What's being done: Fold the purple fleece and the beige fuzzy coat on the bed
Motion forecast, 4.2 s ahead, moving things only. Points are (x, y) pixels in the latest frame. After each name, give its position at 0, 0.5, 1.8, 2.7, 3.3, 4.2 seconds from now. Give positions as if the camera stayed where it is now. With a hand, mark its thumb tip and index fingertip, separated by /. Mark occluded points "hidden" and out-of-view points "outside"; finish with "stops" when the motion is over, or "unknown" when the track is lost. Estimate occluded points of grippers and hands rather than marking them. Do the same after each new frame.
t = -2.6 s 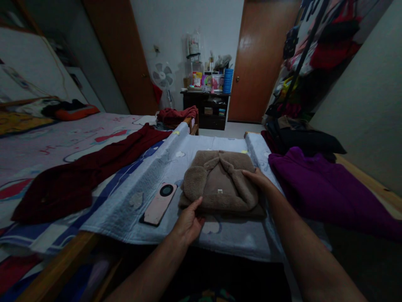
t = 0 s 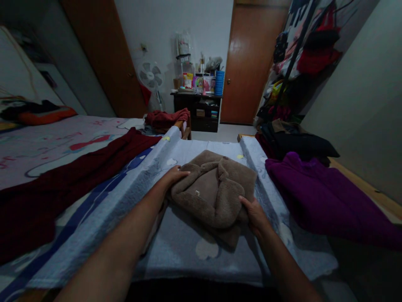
left hand: (191, 174)/(185, 168) (183, 206)/(179, 201) (193, 208)/(190, 203) (187, 216)/(189, 216) (197, 200)/(200, 200) (199, 200)/(197, 196)
right hand: (239, 196)/(242, 190) (215, 207)/(214, 191) (214, 226)/(211, 203) (208, 205)/(201, 194) (218, 190)/(210, 185) (226, 155)/(228, 162)

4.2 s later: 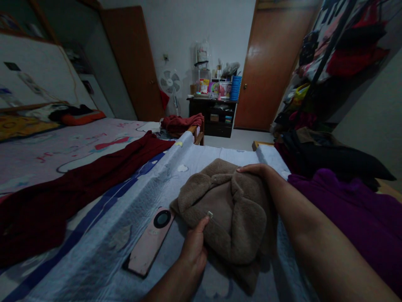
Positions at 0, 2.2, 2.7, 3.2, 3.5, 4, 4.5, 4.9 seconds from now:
beige fuzzy coat: (223, 211) (234, 202) (234, 203) (233, 203) (229, 201) stops
right hand: (241, 167)/(243, 175) (249, 226)/(233, 226) (248, 226)/(230, 229) (248, 231)/(236, 237) (251, 224)/(247, 224) (233, 207)/(235, 193) (233, 189)/(237, 181) (239, 168)/(240, 163)

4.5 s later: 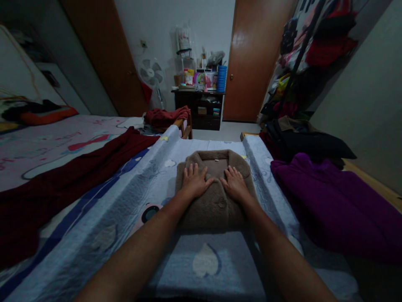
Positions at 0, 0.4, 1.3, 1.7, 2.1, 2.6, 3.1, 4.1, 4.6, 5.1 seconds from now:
left hand: (214, 179)/(206, 167) (213, 166)/(206, 155) (215, 165)/(215, 157) (190, 165)/(175, 158) (191, 165)/(186, 157) (203, 167)/(198, 154) (212, 179)/(215, 181) (207, 176)/(202, 165) (188, 182)/(181, 177) unknown
right hand: (221, 179)/(225, 171) (225, 158)/(226, 154) (219, 166)/(226, 157) (232, 163)/(240, 155) (241, 165)/(249, 159) (229, 166)/(235, 157) (225, 173)/(226, 166) (233, 196)/(233, 183) (245, 183)/(250, 178) unknown

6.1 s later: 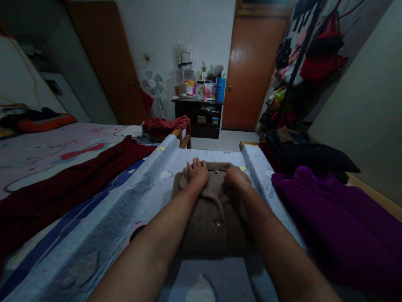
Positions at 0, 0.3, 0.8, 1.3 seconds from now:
left hand: (205, 171)/(205, 162) (208, 171)/(209, 165) (207, 173)/(209, 169) (206, 174)/(211, 172)
right hand: (222, 176)/(223, 174) (215, 169)/(214, 163) (216, 173)/(215, 170) (221, 174)/(220, 172)

